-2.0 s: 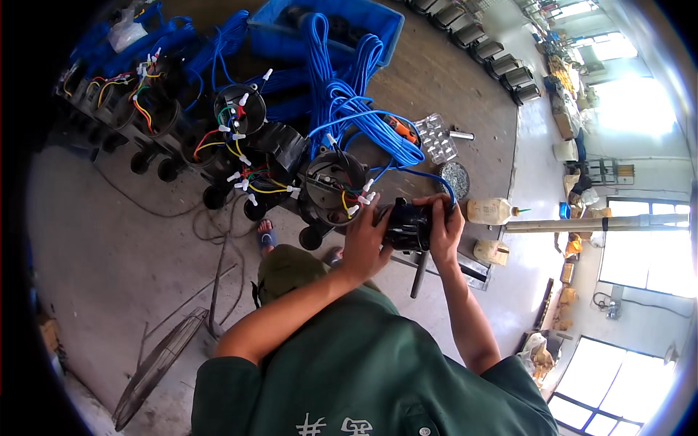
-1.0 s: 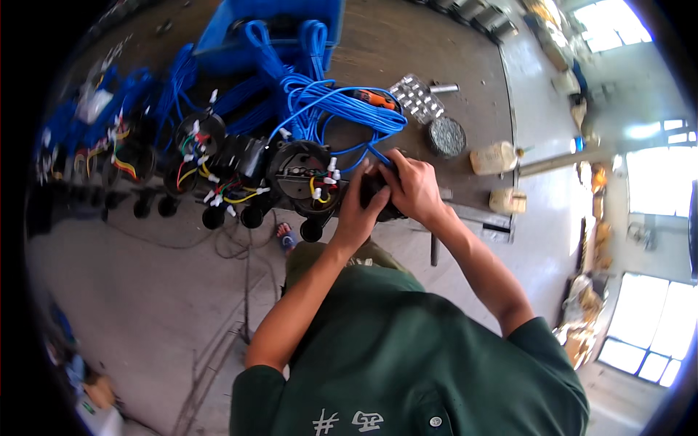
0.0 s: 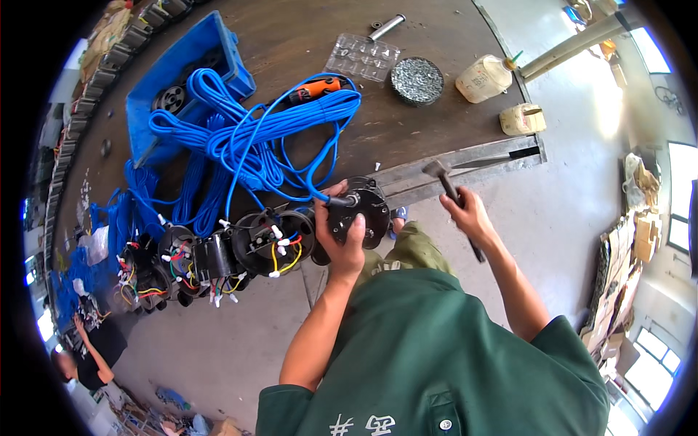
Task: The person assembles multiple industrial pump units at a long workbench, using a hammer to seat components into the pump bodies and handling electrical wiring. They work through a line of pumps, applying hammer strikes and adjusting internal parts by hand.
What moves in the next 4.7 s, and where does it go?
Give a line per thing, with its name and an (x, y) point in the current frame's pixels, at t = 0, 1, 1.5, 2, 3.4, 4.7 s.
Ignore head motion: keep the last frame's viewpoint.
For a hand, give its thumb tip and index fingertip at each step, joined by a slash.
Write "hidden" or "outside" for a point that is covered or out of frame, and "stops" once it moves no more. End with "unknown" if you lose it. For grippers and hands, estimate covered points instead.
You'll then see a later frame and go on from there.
steel hammer with dark handle: (450, 194) (437, 197) (416, 200) (488, 205) (457, 226) (437, 231)
black pump with cap and blue cord: (358, 215) (360, 213) (357, 216) (368, 211) (362, 200) (365, 193)
left hand: (361, 217)/(343, 186) (375, 202)/(346, 180) (398, 224)/(350, 178) (400, 220)/(355, 175) (385, 219)/(357, 195) (360, 212)/(352, 204)
right hand: (443, 197)/(455, 204) (440, 232)/(454, 237) (423, 241)/(444, 249) (462, 244)/(471, 264) (452, 244)/(457, 255) (440, 247)/(441, 258)

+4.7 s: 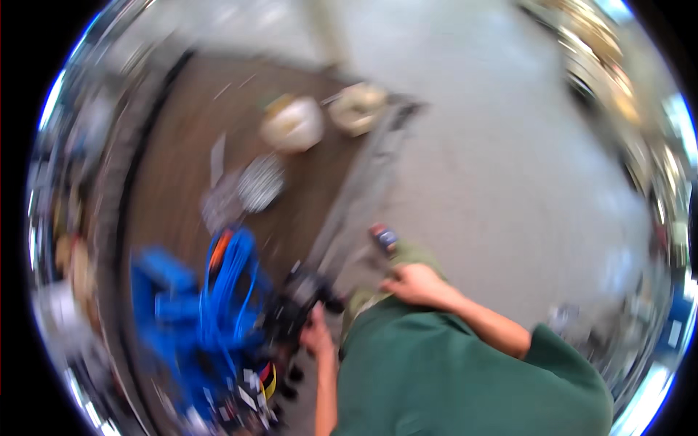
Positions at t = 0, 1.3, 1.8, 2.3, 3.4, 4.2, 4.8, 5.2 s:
steel hammer with dark handle: (382, 266) (370, 270) (379, 256) (315, 214) hidden (365, 244) stops
black pump with cap and blue cord: (264, 374) (264, 374) (264, 374) (264, 374) (243, 363) (243, 352) (263, 337) (265, 344)
left hand: (314, 305)/(308, 302) (353, 289)/(332, 283) (351, 284)/(339, 281) (305, 375)/(310, 365) (269, 382)/(237, 373) (268, 348)/(268, 339) (281, 338)/(261, 338) (295, 348)/(259, 351)
right hand: (383, 286)/(400, 285) (374, 281)/(397, 289) (384, 267)/(405, 267) (338, 208)/(344, 196) (207, 354)/(219, 356) (220, 360)/(222, 347) (223, 327)/(238, 330) (225, 320)/(240, 325)

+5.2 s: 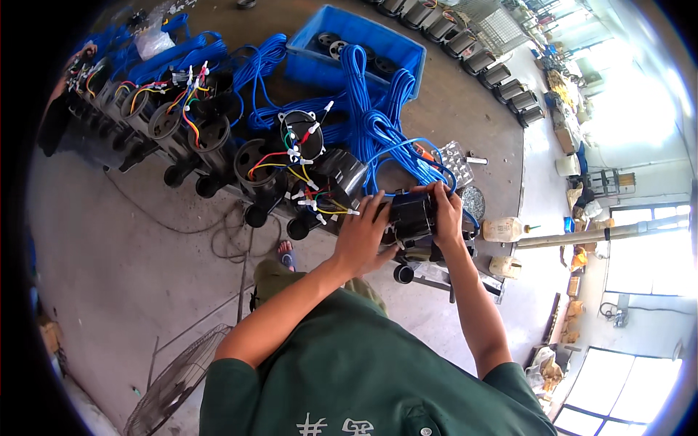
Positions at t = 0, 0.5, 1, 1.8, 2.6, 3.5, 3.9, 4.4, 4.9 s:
steel hammer with dark handle: (452, 294) (452, 294) (452, 294) (452, 294) (466, 254) (457, 234) (417, 216) (467, 233) (492, 232)
black pump with cap and blue cord: (411, 217) (410, 216) (405, 221) (391, 213) (380, 227) (386, 227) (387, 227) (394, 227) (394, 230)
left hand: (397, 247)/(387, 201) (386, 229)/(389, 206) (380, 236)/(382, 215) (395, 223)/(389, 194) (388, 229)/(383, 201) (388, 228)/(387, 202) (397, 255)/(388, 199) (397, 253)/(391, 200) (398, 254)/(393, 203)
right hand: (441, 180)/(426, 191) (439, 182)/(426, 190) (434, 188)/(418, 196) (406, 197)/(410, 189) (457, 258)/(458, 268) (443, 260)/(448, 264) (414, 249)/(420, 260) (458, 265)/(450, 273) (486, 255)/(469, 282)

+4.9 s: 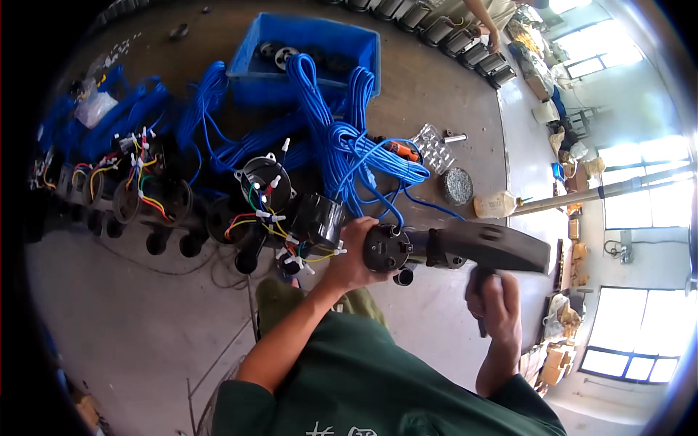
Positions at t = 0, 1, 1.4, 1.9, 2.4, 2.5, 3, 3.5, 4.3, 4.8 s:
steel hammer with dark handle: (486, 259) (427, 266) (425, 304) (404, 309) (426, 302) (463, 306) (431, 298) (417, 294) (378, 314) (384, 352)
black pump with cap and blue cord: (386, 249) (381, 251) (348, 262) (333, 261) (339, 253) (336, 254) (326, 254) (337, 254) stops
left hand: (395, 269)/(379, 222) (389, 273)/(380, 223) (358, 287)/(346, 277) (343, 281)/(337, 283) (353, 279)/(342, 260) (349, 278)/(339, 261) (340, 275)/(335, 273) (350, 276)/(340, 259) (352, 281)/(344, 262) (356, 273)/(347, 263)
right hand: (482, 275)/(469, 299) (436, 287)/(437, 289) (427, 312)/(425, 326) (406, 313)/(404, 329) (436, 305)/(424, 324) (461, 304)/(441, 321) (440, 302)/(426, 321) (410, 300)/(404, 306) (375, 318)/(382, 319) (384, 324)/(397, 322)

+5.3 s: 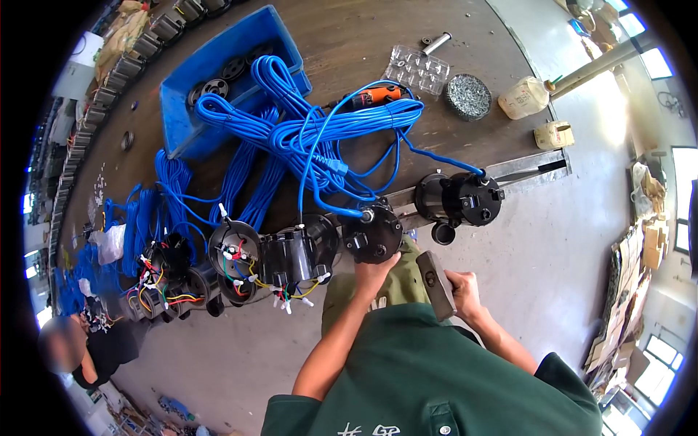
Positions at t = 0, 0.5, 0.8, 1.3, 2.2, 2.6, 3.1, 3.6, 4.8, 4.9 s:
steel hammer with dark handle: (438, 289) (472, 261) (470, 257) (464, 268) (482, 268) (478, 275) (492, 217) (482, 165) (510, 225) (510, 225)
black pump with cap and blue cord: (372, 233) (373, 235) (373, 231) (370, 229) (370, 228) (373, 231) (372, 225) (379, 220) (385, 224) (385, 224)
black pump with cap and blue cord: (293, 254) (293, 254) (293, 254) (293, 254) (293, 254) (293, 254) (293, 254) (293, 254) (320, 210) (303, 211)
left hand: (396, 254)/(382, 246) (392, 259)/(381, 243) (394, 254)/(383, 246) (401, 248)/(385, 235) (399, 252)/(384, 238) (401, 251)/(390, 240) (400, 249)/(392, 246) (406, 247)/(398, 252) (200, 257)/(186, 236) (227, 263)/(212, 234)
right hand: (434, 289)/(446, 288) (451, 272)/(443, 274) (452, 272)/(460, 283) (455, 278)/(463, 294) (470, 281)/(479, 287) (471, 279)/(481, 281) (489, 226)/(499, 230) (485, 177)/(496, 169) (310, 163)/(313, 172) (293, 158)/(292, 167)

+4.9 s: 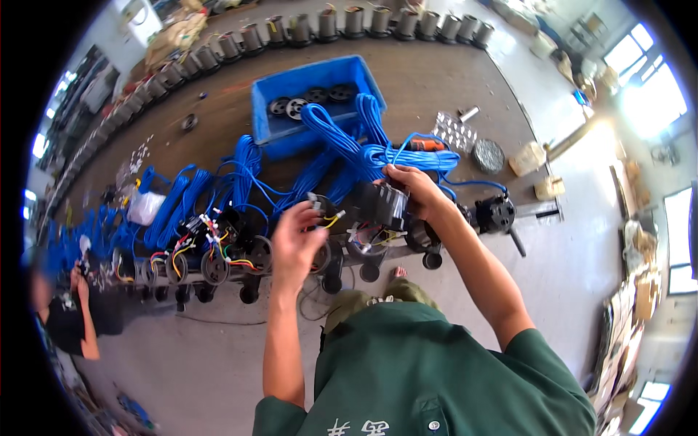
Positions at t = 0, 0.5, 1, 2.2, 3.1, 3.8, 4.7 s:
steel hammer with dark handle: (517, 243) (517, 243) (517, 243) (517, 243) (517, 243) (517, 243) (504, 235)
black pump with cap and blue cord: (382, 207) (384, 193) (386, 199) (383, 222) (378, 235) (378, 237) (383, 232)
left hand: (320, 227)/(312, 202) (361, 208)/(359, 193) (388, 229)/(377, 228) (385, 243)/(349, 210) (395, 251)/(369, 228) (382, 231)/(374, 213) (385, 233)/(377, 215)
right hand: (388, 165)/(383, 173) (375, 164)/(379, 177) (377, 168)/(371, 180) (391, 191)/(389, 192) (375, 220)/(373, 212) (530, 229)/(534, 224) (486, 254)/(486, 267)

